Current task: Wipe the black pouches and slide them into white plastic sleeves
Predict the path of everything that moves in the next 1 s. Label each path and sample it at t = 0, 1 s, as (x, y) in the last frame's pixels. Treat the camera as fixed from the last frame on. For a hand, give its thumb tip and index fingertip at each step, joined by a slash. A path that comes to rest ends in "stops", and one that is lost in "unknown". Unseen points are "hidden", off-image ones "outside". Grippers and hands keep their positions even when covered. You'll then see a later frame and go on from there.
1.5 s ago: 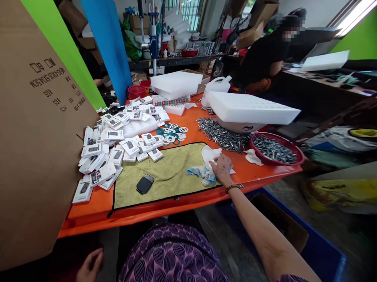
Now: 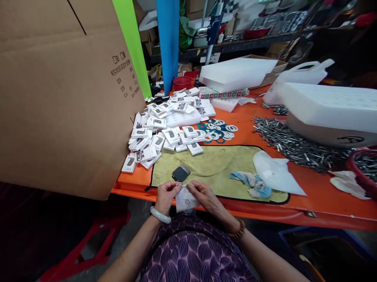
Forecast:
white plastic sleeve: (186, 199) (169, 191)
left hand: (184, 185)/(181, 186) (168, 192)/(169, 196)
right hand: (187, 185)/(189, 194) (179, 176)/(185, 170)

